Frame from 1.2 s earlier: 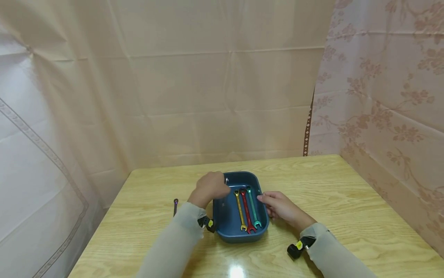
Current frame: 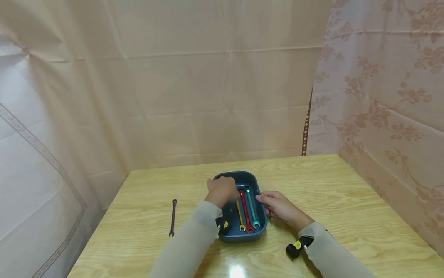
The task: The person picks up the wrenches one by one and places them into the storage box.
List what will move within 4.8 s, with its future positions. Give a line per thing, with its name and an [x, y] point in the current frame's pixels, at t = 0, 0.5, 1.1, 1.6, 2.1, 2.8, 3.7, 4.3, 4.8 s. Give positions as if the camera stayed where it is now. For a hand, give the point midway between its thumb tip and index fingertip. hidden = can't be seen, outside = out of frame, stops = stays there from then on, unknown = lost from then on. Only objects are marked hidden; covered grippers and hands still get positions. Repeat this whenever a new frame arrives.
left hand: [235, 197] [236, 202] [235, 203] [235, 204] [235, 204] [236, 205] [236, 197] [215, 190] [188, 195]

